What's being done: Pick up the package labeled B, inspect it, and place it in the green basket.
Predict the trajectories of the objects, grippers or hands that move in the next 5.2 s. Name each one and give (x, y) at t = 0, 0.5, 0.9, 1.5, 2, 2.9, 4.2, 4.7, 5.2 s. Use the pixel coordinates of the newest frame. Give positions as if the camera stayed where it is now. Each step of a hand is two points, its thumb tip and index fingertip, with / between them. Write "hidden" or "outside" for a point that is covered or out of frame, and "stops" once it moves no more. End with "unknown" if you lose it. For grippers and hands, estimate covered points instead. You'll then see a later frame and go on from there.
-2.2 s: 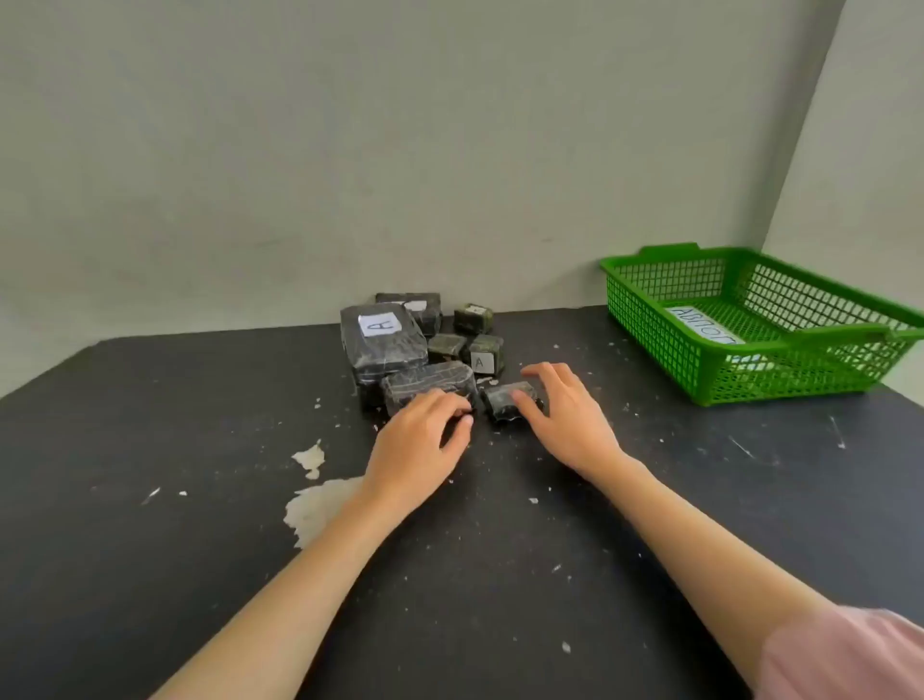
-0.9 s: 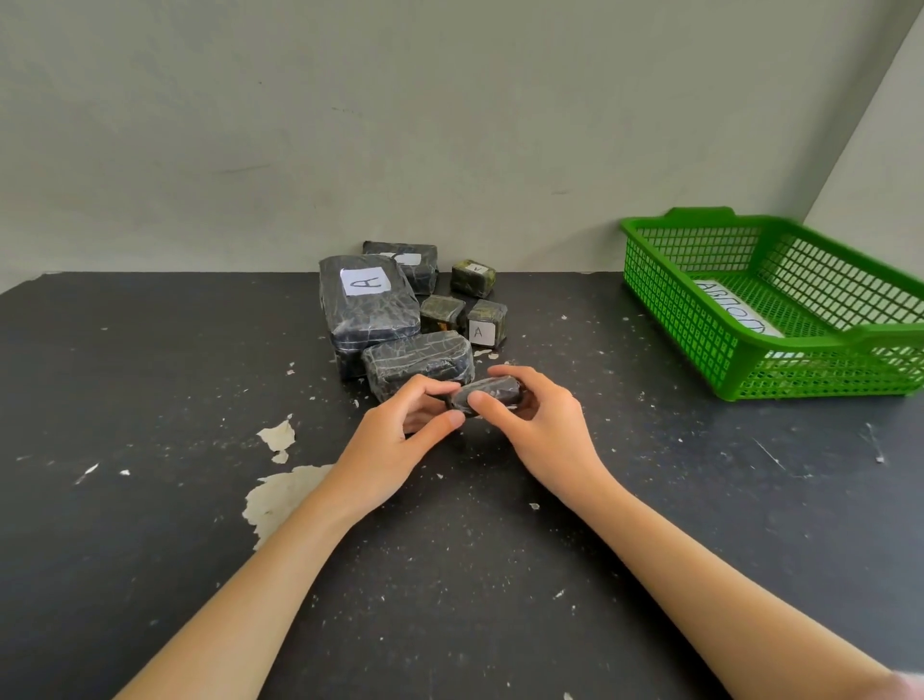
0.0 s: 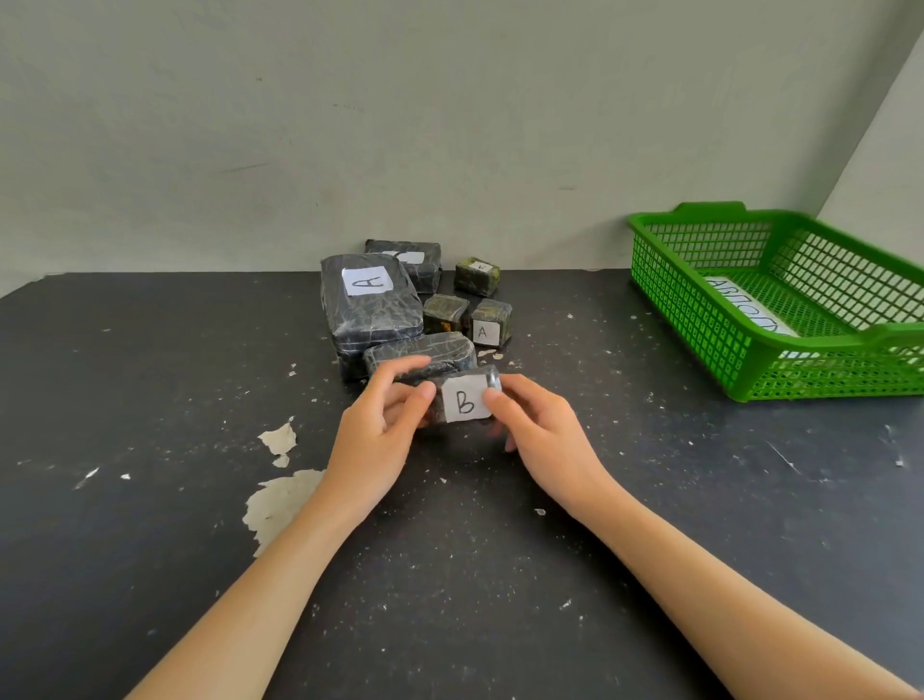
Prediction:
small black wrapped package labeled B: (462, 395) (488, 400) (486, 398) (487, 400) (471, 390) (470, 387) (481, 386) (479, 392) (490, 401)
left hand: (431, 382)/(440, 360) (479, 434)/(467, 373) (473, 430)/(461, 373) (474, 435)/(464, 377) (452, 417)/(446, 361) (447, 389)/(455, 380) (459, 407)/(457, 363) (467, 420)/(459, 354) (478, 434)/(464, 366)
right hand: (487, 387)/(472, 380) (470, 386)/(489, 373) (466, 396)/(488, 369) (465, 391)/(489, 369) (493, 394)/(484, 371) (485, 374)/(475, 370) (499, 380)/(471, 369) (501, 357)/(487, 378) (471, 390)/(480, 370)

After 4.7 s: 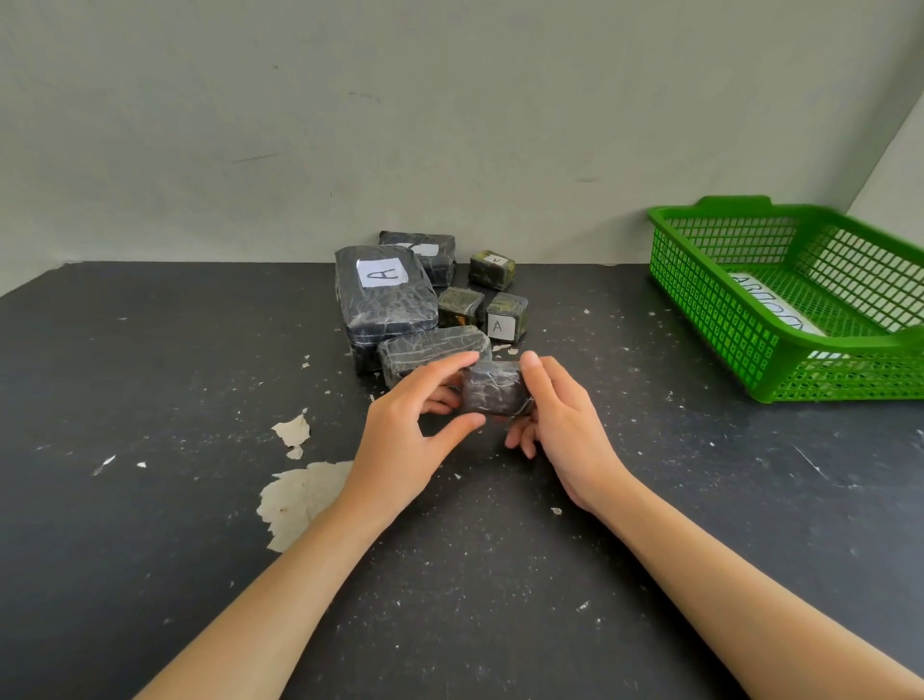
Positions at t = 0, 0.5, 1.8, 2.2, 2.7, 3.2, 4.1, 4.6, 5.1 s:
small black wrapped package labeled B: (495, 388) (507, 398) (481, 386) (482, 390) (485, 394) (468, 384) (469, 392) (470, 391) (497, 378)
left hand: (483, 416)/(476, 349) (494, 430)/(481, 362) (483, 418)/(476, 351) (481, 420)/(472, 355) (485, 428)/(477, 362) (487, 407)/(465, 356) (470, 392)/(465, 364) (458, 382)/(466, 361) (464, 379)/(478, 352)
right hand: (518, 353)/(503, 374) (487, 386)/(497, 365) (499, 394)/(486, 351) (495, 396)/(485, 358) (512, 378)/(488, 364) (485, 397)/(484, 353) (496, 384)/(470, 374) (496, 383)/(472, 370) (509, 372)/(506, 340)

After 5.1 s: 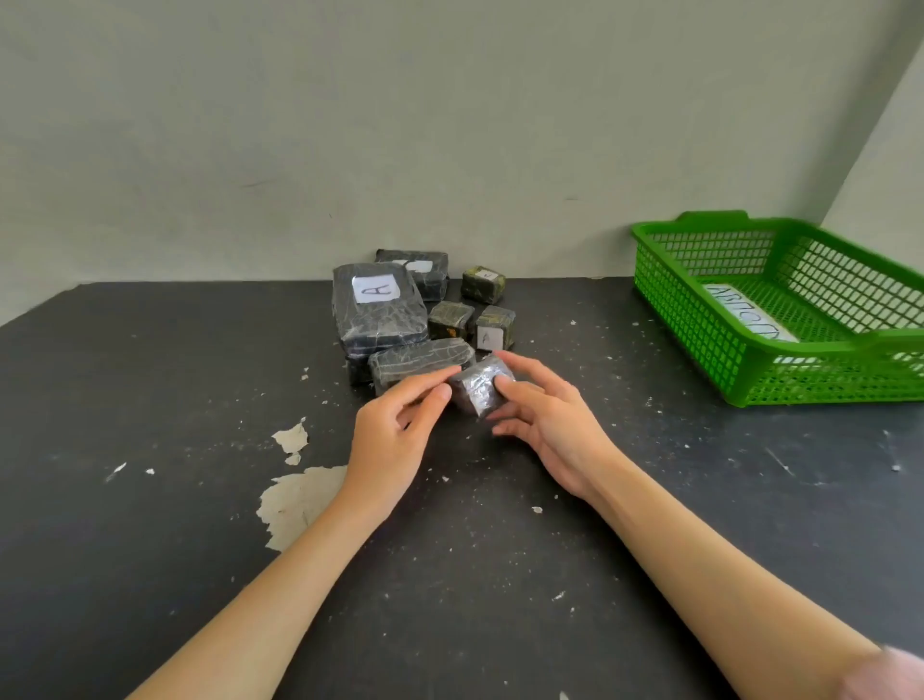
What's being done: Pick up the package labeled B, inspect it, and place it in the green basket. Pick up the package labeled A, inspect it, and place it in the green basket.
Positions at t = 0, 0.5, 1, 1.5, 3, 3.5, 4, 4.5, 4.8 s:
small black wrapped package labeled B: (481, 385) (761, 238) (687, 262) (666, 270) hidden hidden hidden hidden hidden
medium black wrapped package labeled A: (422, 365) (422, 365) (422, 365) (422, 365) (500, 356) (485, 355) (485, 356) (476, 353) (486, 350)
left hand: (449, 387)/(462, 361) (686, 269)/(681, 254) (682, 259)/(657, 231) (684, 254)/(658, 230) (461, 363)/(444, 325) (447, 368)/(436, 322) (440, 367)/(428, 323) (435, 356)/(422, 320) (448, 371)/(436, 323)
right hand: (492, 380)/(490, 350) (777, 240)/(782, 208) (699, 266)/(684, 251) (672, 272)/(666, 259) (493, 341)/(539, 322) (472, 336)/(501, 314) (508, 334)/(518, 317) (508, 336)/(521, 315) (462, 354)/(521, 311)

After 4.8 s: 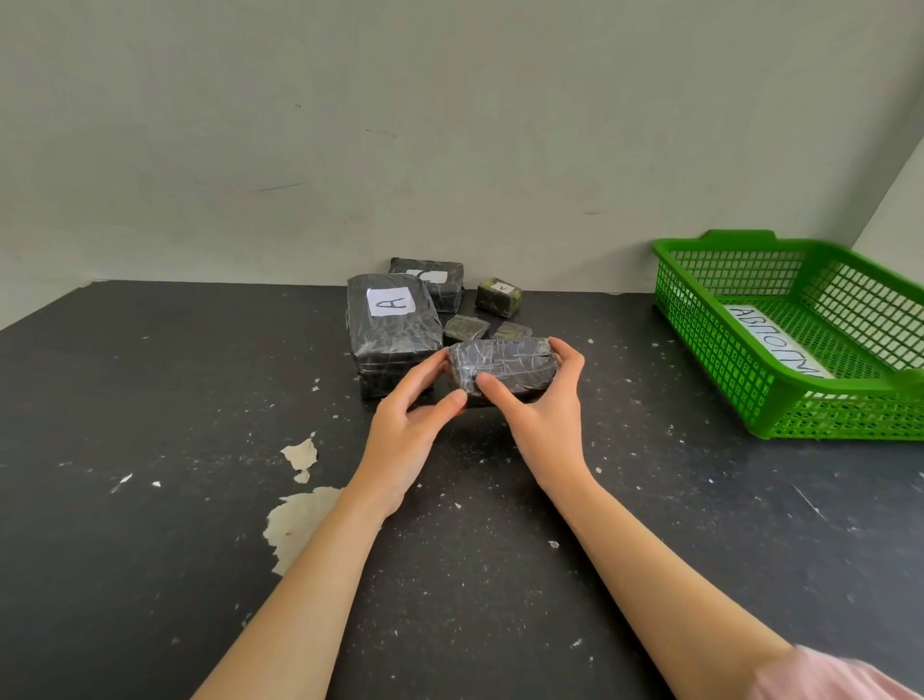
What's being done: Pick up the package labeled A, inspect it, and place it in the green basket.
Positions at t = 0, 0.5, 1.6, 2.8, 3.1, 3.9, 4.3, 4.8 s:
medium black wrapped package labeled A: (502, 369) (492, 368) (499, 363) (471, 366) (460, 385) (453, 389) (458, 383) (459, 377)
left hand: (464, 394)/(453, 343) (456, 383)/(441, 337) (479, 387)/(456, 328) (428, 360)/(423, 333) (409, 359)/(426, 373) (442, 370)/(413, 344) (416, 362)/(417, 332) (456, 378)/(431, 333)
right hand: (479, 376)/(541, 332) (506, 370)/(535, 333) (502, 357)/(539, 320) (514, 358)/(519, 324) (497, 366)/(498, 357) (489, 374)/(487, 369) (500, 365)/(499, 375) (501, 356)/(506, 379)

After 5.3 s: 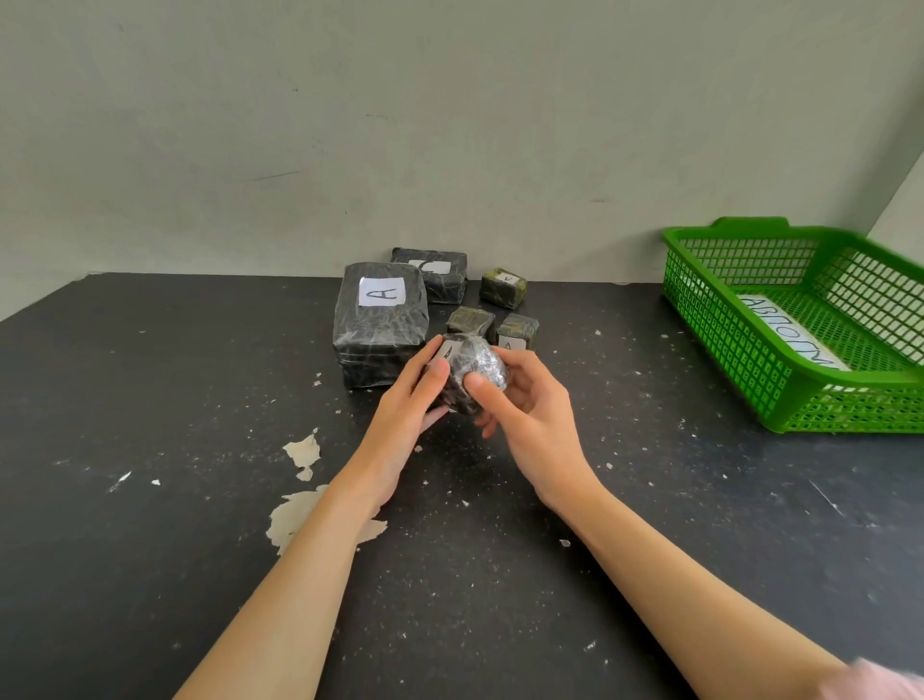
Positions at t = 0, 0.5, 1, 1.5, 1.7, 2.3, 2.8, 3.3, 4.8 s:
medium black wrapped package labeled A: (471, 371) (466, 376) (458, 353) (494, 369) (501, 368) (486, 369) (485, 365) (735, 252) (752, 279)
large black wrapped package labeled A: (380, 315) (380, 315) (358, 313) stops
left hand: (446, 359)/(449, 327) (450, 359)/(452, 333) (484, 373)/(409, 327) (503, 384)/(480, 338) (503, 384)/(483, 339) (486, 371)/(469, 345) (455, 364)/(435, 336) (666, 225)/(651, 229) (705, 245)/(680, 233)
right hand: (468, 376)/(477, 352) (490, 369)/(479, 358) (515, 359)/(501, 357) (522, 353)/(505, 348) (521, 353)/(503, 349) (516, 354)/(522, 347) (515, 360)/(539, 363) (764, 266)/(770, 220) (784, 197)/(799, 179)

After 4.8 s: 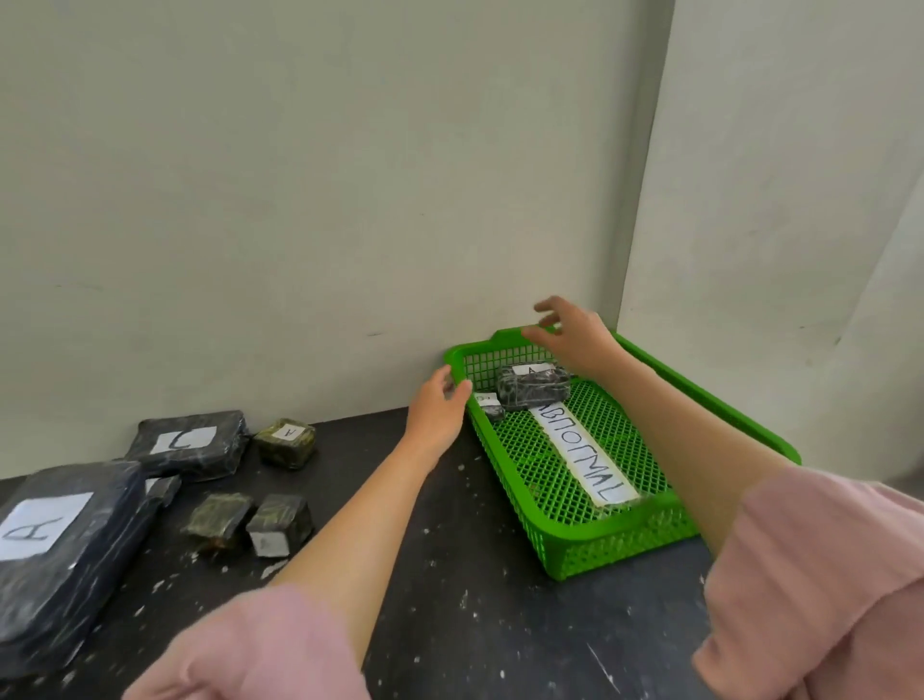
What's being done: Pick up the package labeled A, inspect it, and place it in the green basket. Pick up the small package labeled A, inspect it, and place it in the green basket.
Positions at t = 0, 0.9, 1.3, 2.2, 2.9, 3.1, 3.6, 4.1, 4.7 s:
small dark cube package labeled A: (280, 525) (273, 550) (243, 641) (253, 651) (251, 653) (249, 653) (229, 662) (242, 661) (242, 656)
left hand: (467, 377)/(450, 361) (159, 671)/(168, 621) (151, 643)/(181, 622) (225, 678)/(223, 604) (228, 688)/(226, 605) (227, 688)/(227, 606) outside/(206, 623) outside/(216, 624) outside/(212, 622)
right hand: (519, 326)/(534, 303) (252, 572)/(285, 500) (227, 679)/(236, 598) (248, 637)/(248, 619) (232, 662)/(242, 621) (250, 655)/(238, 626) (246, 638)/(249, 617) (255, 638)/(259, 625) (248, 657)/(256, 623)

